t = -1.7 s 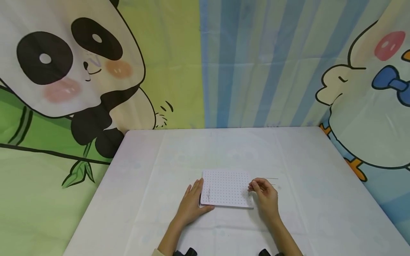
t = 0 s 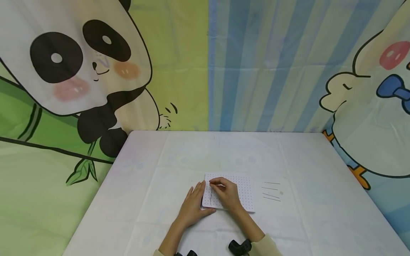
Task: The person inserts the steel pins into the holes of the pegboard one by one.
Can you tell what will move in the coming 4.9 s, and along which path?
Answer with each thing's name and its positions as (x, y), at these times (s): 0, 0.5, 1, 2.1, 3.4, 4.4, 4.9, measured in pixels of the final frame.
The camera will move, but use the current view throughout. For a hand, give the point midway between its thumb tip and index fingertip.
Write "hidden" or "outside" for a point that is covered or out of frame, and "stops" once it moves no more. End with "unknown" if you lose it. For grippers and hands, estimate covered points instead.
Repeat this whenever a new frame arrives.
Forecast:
thin steel pin: (272, 199) (272, 199) (272, 199) hidden (270, 197) (236, 182) (213, 184)
right hand: (209, 184) (209, 186) (210, 188) (262, 190) (268, 198) (235, 178) (213, 179)

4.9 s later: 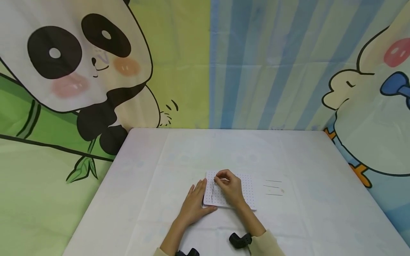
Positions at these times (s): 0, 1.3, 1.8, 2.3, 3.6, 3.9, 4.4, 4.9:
thin steel pin: (274, 195) (274, 195) (274, 195) hidden (273, 195) (270, 192) (231, 176) (214, 178)
right hand: (215, 178) (212, 182) (213, 183) (251, 182) (271, 195) (268, 191) (232, 173) (214, 175)

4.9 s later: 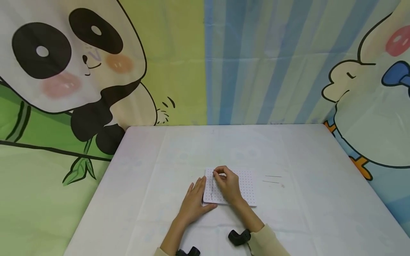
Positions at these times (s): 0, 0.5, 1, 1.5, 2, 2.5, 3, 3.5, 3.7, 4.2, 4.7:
thin steel pin: (270, 182) (270, 182) (270, 182) (270, 182) (270, 182) (270, 182) (269, 181) (269, 181) (269, 181) (266, 171) (223, 171)
right hand: (213, 173) (211, 174) (210, 176) (210, 177) (223, 176) (267, 177) (267, 182) (267, 182) (267, 182) (264, 170) (223, 168)

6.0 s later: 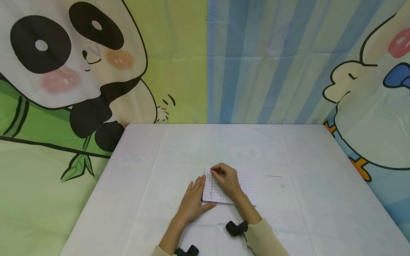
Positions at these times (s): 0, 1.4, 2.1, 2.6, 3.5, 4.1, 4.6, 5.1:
thin steel pin: (274, 176) (274, 176) (272, 173) (272, 175) (252, 168) (214, 166) (212, 170) (211, 170)
right hand: (210, 171) (260, 161) (269, 175) (269, 176) (248, 166) (215, 163) (211, 166) (210, 168)

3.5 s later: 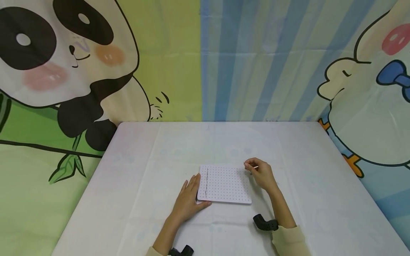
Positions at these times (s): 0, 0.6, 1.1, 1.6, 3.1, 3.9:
thin steel pin: (247, 167) (209, 166) (207, 169) stops
right hand: (244, 165) (210, 162) (206, 165) (205, 167) (211, 169) (233, 170)

